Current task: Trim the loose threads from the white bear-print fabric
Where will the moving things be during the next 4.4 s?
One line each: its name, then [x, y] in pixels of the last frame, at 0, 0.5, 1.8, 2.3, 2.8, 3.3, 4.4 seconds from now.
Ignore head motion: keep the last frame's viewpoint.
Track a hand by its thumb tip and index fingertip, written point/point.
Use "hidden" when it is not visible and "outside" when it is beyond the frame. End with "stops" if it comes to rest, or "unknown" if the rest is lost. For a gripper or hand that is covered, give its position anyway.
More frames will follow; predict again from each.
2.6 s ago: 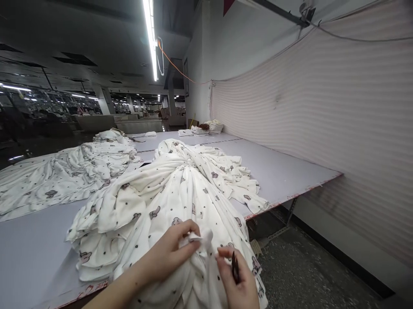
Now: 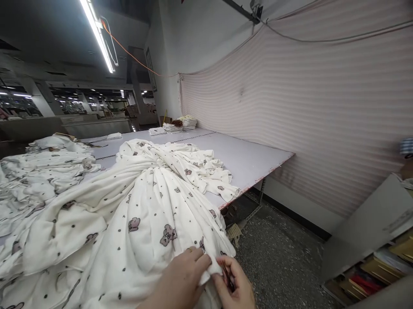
white bear-print fabric: [152, 236] [153, 234] [148, 234] [147, 235] [115, 254] [114, 261] [154, 233]
black thread snips: [228, 278] [228, 272] [213, 264] [208, 266] [215, 258] [231, 265] [233, 297]
left hand: [203, 280]/[209, 272] [190, 277]/[192, 275] [189, 253]/[192, 253] [195, 258]/[200, 261] [8, 194]/[51, 196] [3, 205]/outside [189, 269]/[197, 280]
right hand: [216, 270]/[218, 260] [219, 262]/[217, 262] [200, 260]/[199, 249] [196, 261]/[190, 263] [207, 253]/[206, 252] [221, 259]/[221, 251] [218, 297]/[222, 273]

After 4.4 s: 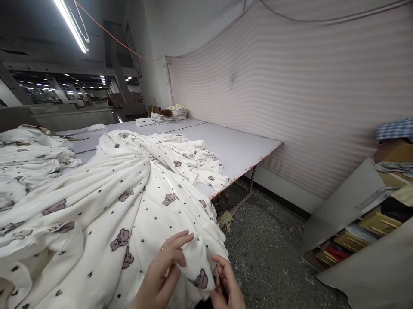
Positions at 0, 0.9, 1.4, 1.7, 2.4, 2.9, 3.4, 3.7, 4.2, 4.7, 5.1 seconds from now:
black thread snips: [221, 280] [218, 272] [213, 274] [217, 267] [208, 266] [215, 261] [225, 260] [220, 276] [214, 272] [208, 277] [204, 274]
left hand: [175, 260]/[183, 270] [193, 262]/[191, 266] [198, 266]/[199, 263] [196, 256]/[196, 261] [197, 256]/[198, 260] [194, 257]/[195, 260] [190, 273]/[196, 264] [189, 252]/[191, 259] [176, 277]/[173, 262] [180, 261]/[180, 268] [178, 261]/[179, 266]
right hand: [206, 282]/[210, 259] [211, 262]/[210, 269] [202, 262]/[198, 266] [202, 262]/[204, 260] [196, 266]/[193, 255] [203, 254]/[200, 253] [217, 255]/[215, 256] [209, 276]/[211, 261] [204, 269]/[202, 266] [199, 282]/[193, 272] [194, 278]/[188, 269]

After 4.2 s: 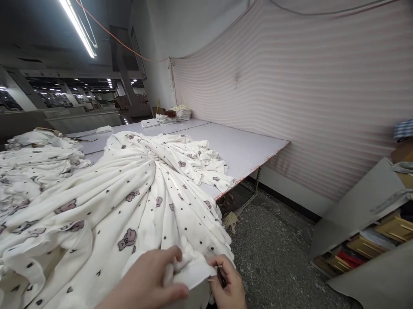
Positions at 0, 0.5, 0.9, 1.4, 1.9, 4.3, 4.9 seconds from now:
white bear-print fabric: [142, 227] [139, 231] [138, 231] [140, 231] [141, 231] hidden [124, 196]
black thread snips: [221, 276] [215, 281] [211, 278] [212, 278] [210, 266] hidden [154, 221]
left hand: [182, 280]/[179, 265] [186, 264]/[186, 271] [184, 264]/[185, 269] [189, 260]/[191, 262] [195, 259]/[197, 258] unknown
right hand: [210, 272]/[208, 270] [205, 286]/[199, 275] [201, 282]/[194, 273] [201, 269]/[201, 266] [198, 257]/[195, 261] unknown

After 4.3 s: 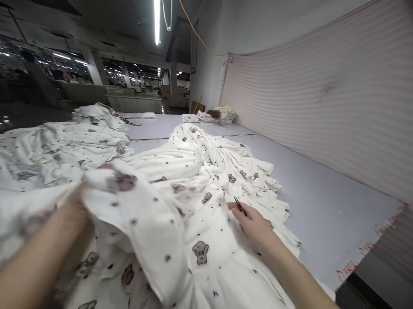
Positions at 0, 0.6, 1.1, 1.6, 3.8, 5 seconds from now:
white bear-print fabric: hidden [198, 296] [246, 276] [267, 271] [250, 263] [263, 256]

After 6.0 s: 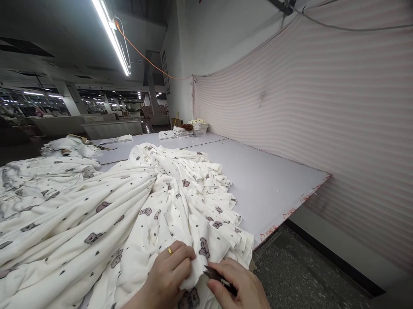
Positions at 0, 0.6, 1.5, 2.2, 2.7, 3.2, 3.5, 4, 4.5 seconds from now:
white bear-print fabric: [155, 230] [154, 230] [154, 227] [158, 227] [161, 225] [163, 227] [164, 225] [147, 236] [144, 247]
black thread snips: [219, 278] [218, 265] [215, 263] [229, 269] [223, 278] [247, 263] [237, 244] [222, 289] [243, 257]
left hand: [185, 265]/[188, 281] [191, 258]/[189, 270] [199, 251]/[200, 256] [186, 268]/[195, 269] [201, 270]/[206, 271] [183, 234]/[185, 237] [192, 211]/[197, 216] unknown
right hand: [209, 278]/[202, 267] [209, 263]/[208, 258] [203, 260]/[199, 252] [214, 263]/[213, 273] [218, 277]/[214, 264] [233, 254]/[233, 251] [228, 237]/[226, 236] [225, 291]/[215, 273] [235, 253]/[231, 249]

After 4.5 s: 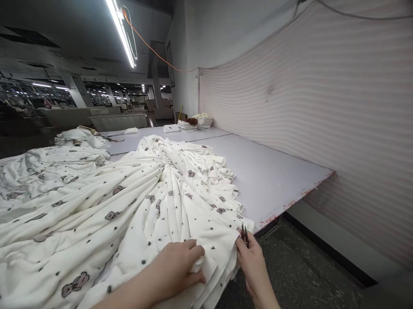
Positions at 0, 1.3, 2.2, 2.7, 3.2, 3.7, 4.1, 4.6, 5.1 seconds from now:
white bear-print fabric: [158, 223] [140, 226] [143, 227] [146, 224] [147, 224] [148, 226] [147, 231] [147, 236] [156, 225]
black thread snips: [245, 236] [187, 257] [193, 270] [184, 267] [194, 266] [198, 261] [195, 287] [243, 260] [239, 271]
left hand: [198, 275]/[202, 263] [157, 249]/[159, 253] [152, 279]/[156, 286] [168, 256]/[169, 255] [173, 253]/[172, 255] [174, 269]/[172, 265] [155, 282]/[163, 288] [89, 229]/[88, 225] [215, 252]/[217, 255]
right hand: [237, 232]/[234, 230] [177, 262]/[179, 250] [188, 269]/[183, 268] [176, 264]/[172, 260] [180, 263]/[180, 258] [181, 263]/[183, 250] [179, 293]/[177, 277] [236, 255]/[235, 245] [229, 264]/[223, 258]

